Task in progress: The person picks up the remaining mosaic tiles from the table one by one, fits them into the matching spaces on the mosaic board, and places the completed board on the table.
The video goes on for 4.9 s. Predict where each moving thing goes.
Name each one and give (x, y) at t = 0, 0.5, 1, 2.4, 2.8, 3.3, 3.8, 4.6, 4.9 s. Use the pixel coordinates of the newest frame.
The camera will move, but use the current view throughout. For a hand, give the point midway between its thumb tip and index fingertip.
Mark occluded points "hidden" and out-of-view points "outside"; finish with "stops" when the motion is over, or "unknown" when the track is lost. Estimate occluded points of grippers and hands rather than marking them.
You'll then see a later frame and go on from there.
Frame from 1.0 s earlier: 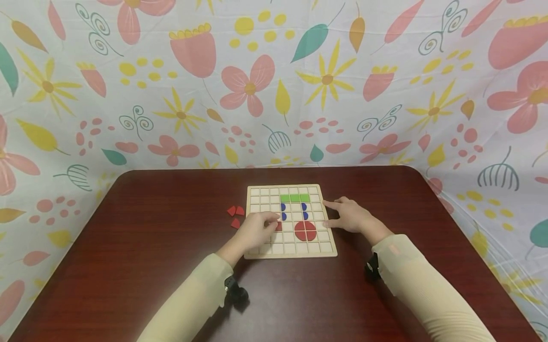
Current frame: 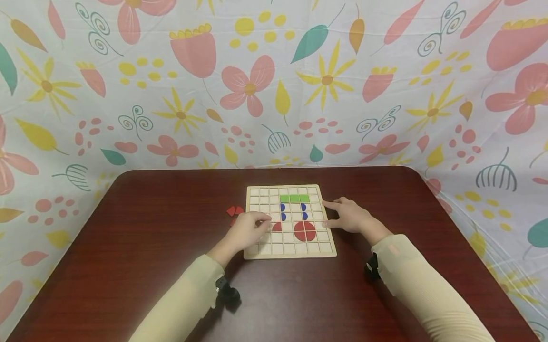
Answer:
red quarter-circle tile: (236, 224) (236, 224) (236, 224) (236, 224) (240, 224) (243, 217) (249, 217) (264, 221) (266, 222)
left hand: (280, 220) (272, 220) (259, 218) (247, 225) (249, 225) (254, 217) (262, 217) (273, 218) (275, 217)

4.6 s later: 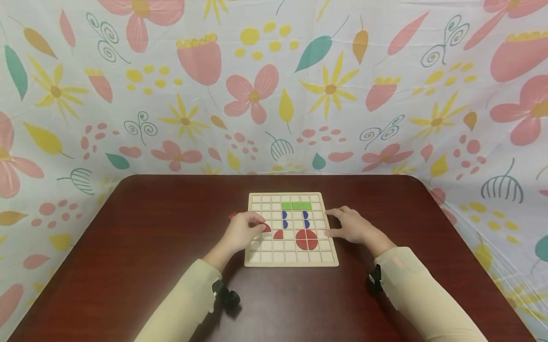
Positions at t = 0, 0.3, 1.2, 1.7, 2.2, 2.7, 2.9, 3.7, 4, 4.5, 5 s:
red quarter-circle tile: (265, 228) (268, 229) (279, 231) (285, 234) stops
left hand: (274, 224) (276, 224) (287, 225) (294, 228) (297, 229) (298, 231) (298, 232) (295, 229) (291, 228) (284, 227) (275, 226)

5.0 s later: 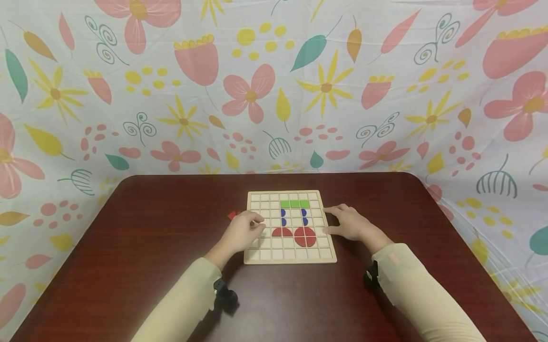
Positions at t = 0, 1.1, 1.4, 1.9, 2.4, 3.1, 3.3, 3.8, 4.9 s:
red quarter-circle tile: (231, 215) (231, 215) (231, 215) (231, 215) (233, 215) (233, 217) (232, 217) (235, 216) (254, 223)
left hand: (273, 224) (254, 221) (250, 219) (243, 217) (243, 217) (243, 219) (243, 218) (248, 218) (263, 221)

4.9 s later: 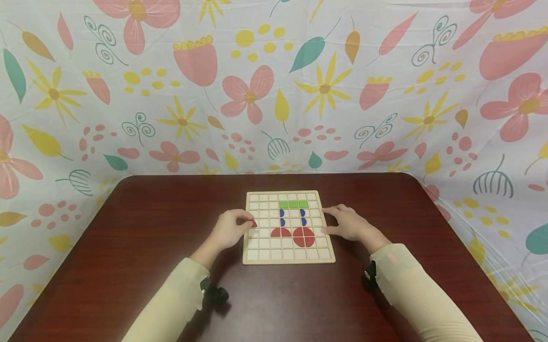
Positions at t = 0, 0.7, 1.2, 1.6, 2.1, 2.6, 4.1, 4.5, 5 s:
red quarter-circle tile: (253, 223) (262, 230) (270, 237) (274, 241) stops
left hand: (262, 221) (272, 225) (279, 231) (284, 235) (285, 240) (287, 241) (285, 235) (278, 233) (271, 228)

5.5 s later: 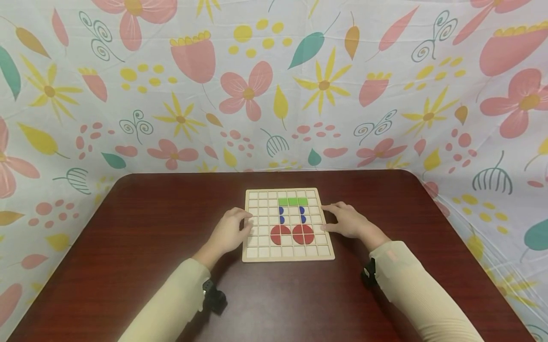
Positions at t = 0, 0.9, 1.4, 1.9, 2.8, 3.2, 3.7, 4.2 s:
red quarter-circle tile: (239, 214) (239, 214) (239, 218) (237, 219) (244, 215) (247, 216) (253, 217) (260, 223)
left hand: (261, 220) (250, 215) (249, 217) (249, 221) (258, 218) (261, 219) (266, 215) (271, 218)

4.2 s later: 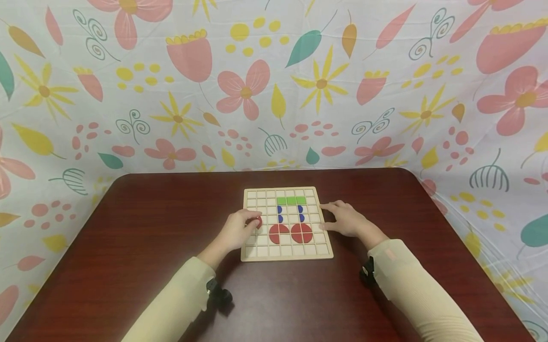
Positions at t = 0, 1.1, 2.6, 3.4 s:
red quarter-circle tile: (258, 222) (268, 227) (278, 234) (278, 235)
left hand: (269, 217) (280, 225) (290, 234) (290, 233)

